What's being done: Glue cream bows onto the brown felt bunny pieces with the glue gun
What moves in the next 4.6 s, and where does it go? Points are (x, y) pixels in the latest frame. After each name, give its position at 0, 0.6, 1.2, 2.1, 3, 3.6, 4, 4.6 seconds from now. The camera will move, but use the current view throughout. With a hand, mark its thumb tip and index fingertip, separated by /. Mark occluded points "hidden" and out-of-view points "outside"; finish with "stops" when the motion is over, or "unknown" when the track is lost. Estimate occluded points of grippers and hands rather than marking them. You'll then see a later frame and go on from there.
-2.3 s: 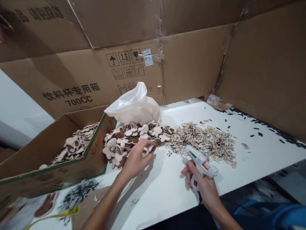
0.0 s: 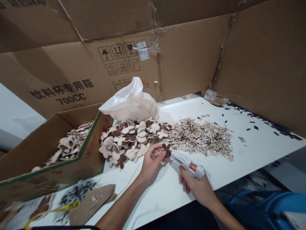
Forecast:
white and orange glue gun: (189, 166) (188, 166) (188, 166) (205, 161) (208, 159) (204, 159) (202, 160) (202, 160)
brown felt bunny piece: (166, 151) (166, 151) (166, 150) (173, 163) (174, 162) (174, 162) (174, 162) hidden
small cream bow: hidden hidden hidden hidden (169, 138) (178, 153) (182, 161) (182, 162)
left hand: (167, 152)/(164, 147) (167, 151)/(164, 147) (166, 152)/(163, 147) (169, 159)/(169, 162) (170, 140)/(171, 141) (179, 153)/(180, 156) (184, 159)/(186, 160) (182, 159)/(182, 161)
right hand: (178, 167)/(184, 178) (178, 167)/(183, 180) (178, 168)/(183, 180) (192, 157)/(188, 161) (196, 155)/(191, 158) (190, 159)/(187, 159) (185, 161)/(185, 167) (185, 161)/(184, 161)

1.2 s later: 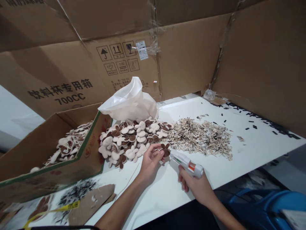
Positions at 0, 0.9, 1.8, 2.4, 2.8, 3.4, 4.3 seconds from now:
white and orange glue gun: (187, 165) (205, 160) (207, 159) (204, 158) (202, 159) stops
brown felt bunny piece: (165, 150) (172, 162) (173, 162) (173, 162) (173, 162) hidden hidden
small cream bow: hidden hidden (169, 138) (178, 153) (181, 160) stops
left hand: (166, 151)/(162, 147) (168, 159)/(168, 162) (170, 140)/(171, 141) (179, 153)/(180, 156) (183, 158)/(185, 159) (182, 159)/(182, 160) (183, 160)/(181, 161)
right hand: (177, 167)/(182, 180) (192, 157)/(188, 161) (195, 155)/(190, 158) (189, 158)/(186, 159) (185, 161)/(184, 167) (185, 160)/(184, 160) (185, 161)/(185, 162)

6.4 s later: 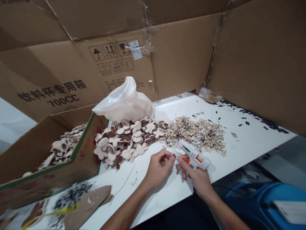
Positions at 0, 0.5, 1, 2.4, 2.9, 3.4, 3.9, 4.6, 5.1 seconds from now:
right hand: (179, 157)/(181, 160) (179, 158)/(180, 160) (180, 158)/(179, 162) (181, 157)/(179, 159) (180, 157)/(179, 162) (182, 157)/(180, 162) (181, 159)/(183, 170) (182, 157)/(182, 167) (182, 157)/(181, 166)

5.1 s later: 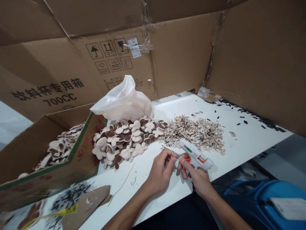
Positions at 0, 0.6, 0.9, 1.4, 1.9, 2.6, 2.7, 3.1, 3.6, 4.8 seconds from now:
left hand: (175, 158)/(176, 160) (177, 158)/(176, 161) (177, 160)/(178, 164) (171, 153)/(172, 156) (108, 166)/(109, 164) (67, 193)/(70, 190) (67, 193)/(69, 192) (68, 192)/(68, 195) (64, 195)/(67, 189) (60, 190)/(61, 185)

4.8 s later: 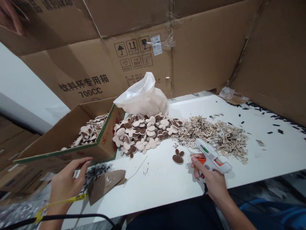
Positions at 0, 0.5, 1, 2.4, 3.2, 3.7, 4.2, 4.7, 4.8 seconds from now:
small cream bow: hidden hidden hidden hidden hidden (189, 158) (187, 158) (181, 151) (180, 150)
left hand: (90, 163)/(90, 159) (90, 164)/(91, 167) (98, 166)/(94, 160) (97, 163)/(95, 163) (154, 158)/(153, 157) (189, 161)/(191, 160) (184, 156)/(187, 157) (180, 149)/(183, 151) (178, 149)/(181, 151)
right hand: (193, 159)/(194, 162) (193, 158)/(192, 163) (193, 158)/(192, 162) (193, 159)/(193, 161) (192, 158)/(192, 161) (191, 157)/(195, 168) (192, 155)/(190, 157) stops

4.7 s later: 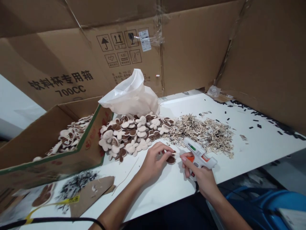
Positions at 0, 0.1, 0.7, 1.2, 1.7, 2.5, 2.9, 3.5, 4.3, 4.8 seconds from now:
left hand: (171, 152)/(175, 153) (170, 151)/(173, 153) (169, 150)/(173, 153) (169, 150)/(173, 153) (169, 150)/(173, 153) (169, 150)/(173, 153) (169, 151)/(174, 152) (173, 163)/(174, 157) (174, 163)/(173, 155) (176, 165)/(170, 156)

